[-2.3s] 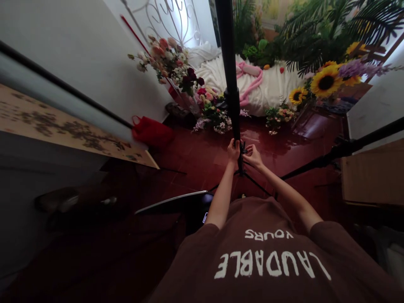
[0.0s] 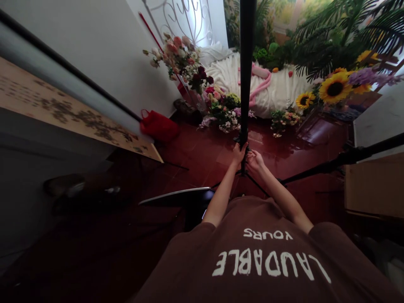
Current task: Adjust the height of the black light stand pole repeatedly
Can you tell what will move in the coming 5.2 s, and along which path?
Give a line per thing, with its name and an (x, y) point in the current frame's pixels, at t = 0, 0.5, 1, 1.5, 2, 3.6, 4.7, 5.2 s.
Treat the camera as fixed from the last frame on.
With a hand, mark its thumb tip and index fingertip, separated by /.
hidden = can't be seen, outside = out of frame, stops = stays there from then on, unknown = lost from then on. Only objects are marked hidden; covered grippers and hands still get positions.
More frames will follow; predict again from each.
black light stand: (245, 109) (245, 107) (237, 102) (237, 102) (237, 102) (237, 102) (237, 102) (242, 105)
black light stand: (353, 155) (353, 155) (353, 155) (383, 140) (377, 141) (379, 136) (368, 150) (368, 150)
left hand: (247, 141)/(245, 141) (244, 146)/(241, 144) (291, 167)/(289, 162) (336, 167)/(336, 163) (337, 168)/(337, 164) (400, 142)/(393, 141) (243, 158)/(243, 160) (249, 144)/(245, 143)
right hand: (250, 150)/(252, 150) (260, 158)/(258, 155) (317, 175)/(315, 173) (340, 171)/(339, 172) (340, 173)/(338, 172) (340, 167)/(342, 168) (307, 182)/(309, 181) (262, 157)/(259, 159)

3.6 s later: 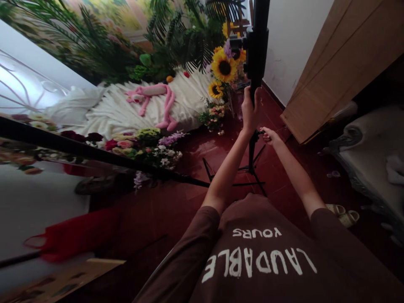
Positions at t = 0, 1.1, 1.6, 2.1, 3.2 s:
black light stand: (254, 91) (258, 105) stops
left hand: (256, 92)/(257, 91) (188, 185)/(190, 186) (176, 173)/(174, 173) (174, 174)/(174, 174) (141, 161)/(130, 157)
right hand: (260, 129)/(261, 128) (252, 157)/(252, 155) (202, 171)/(200, 175) (177, 178)/(185, 179) (183, 180)/(183, 179)

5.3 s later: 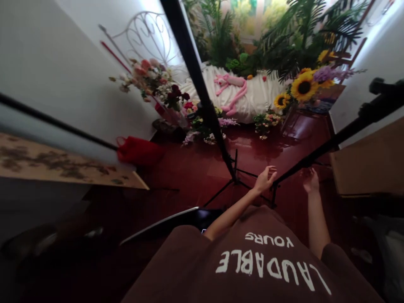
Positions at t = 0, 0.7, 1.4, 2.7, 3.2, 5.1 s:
black light stand: (341, 136) (353, 127) (351, 126) (351, 127) (342, 130) (328, 147)
left hand: (276, 173)/(276, 168) (322, 155)/(319, 153) (325, 154)/(321, 153) (324, 158)/(318, 147) (322, 158)/(320, 150) (224, 147)/(228, 151)
right hand: (312, 165)/(307, 169) (321, 162)/(319, 165) (321, 165)/(321, 160) (311, 146)/(327, 131) (326, 168)/(330, 156) (249, 166)/(250, 171)

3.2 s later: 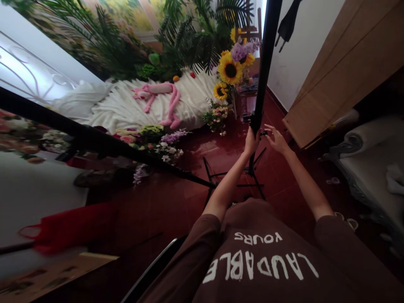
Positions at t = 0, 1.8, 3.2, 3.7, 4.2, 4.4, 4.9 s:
black light stand: (117, 146) (110, 144) (93, 138) (106, 141) (113, 146) (114, 146) (120, 147)
black light stand: (261, 97) (262, 117) stops
left hand: (260, 129)/(257, 123) (160, 167)/(171, 167) (165, 165)/(167, 166) unknown
right hand: (266, 136)/(264, 124) (204, 170)/(207, 174) (106, 161)/(66, 146) (158, 174)/(145, 167) (179, 176)/(169, 165) (188, 179)/(183, 168) (185, 169)/(186, 167)

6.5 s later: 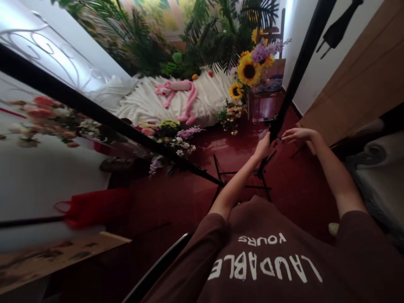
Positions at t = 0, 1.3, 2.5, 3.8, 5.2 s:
black light stand: (136, 136) (136, 136) (136, 136) (146, 140) (145, 139)
black light stand: (287, 101) (287, 101) (285, 107) (275, 124) (275, 124)
left hand: (277, 140)/(274, 134) (287, 111)/(282, 105) (246, 175)/(246, 174) (194, 164)/(194, 165) unknown
right hand: (281, 137)/(283, 138) (284, 138)/(283, 137) (284, 134)/(283, 134) (198, 168)/(202, 173) (203, 166)/(203, 174)

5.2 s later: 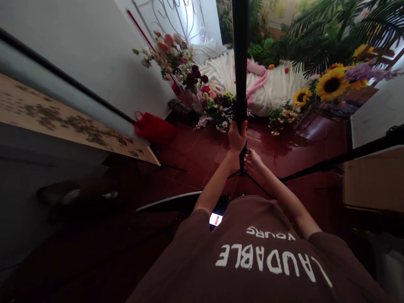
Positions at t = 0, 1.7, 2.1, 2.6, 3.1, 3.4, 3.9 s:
black light stand: (353, 154) (353, 154) (353, 154) (353, 154) (385, 137) (382, 137) (378, 137)
right hand: (250, 149)/(247, 156) (244, 152)/(248, 151) (265, 159)/(261, 160) (345, 172)/(332, 178) (340, 169)/(338, 171) (337, 171)/(338, 170) (378, 164)/(379, 155)

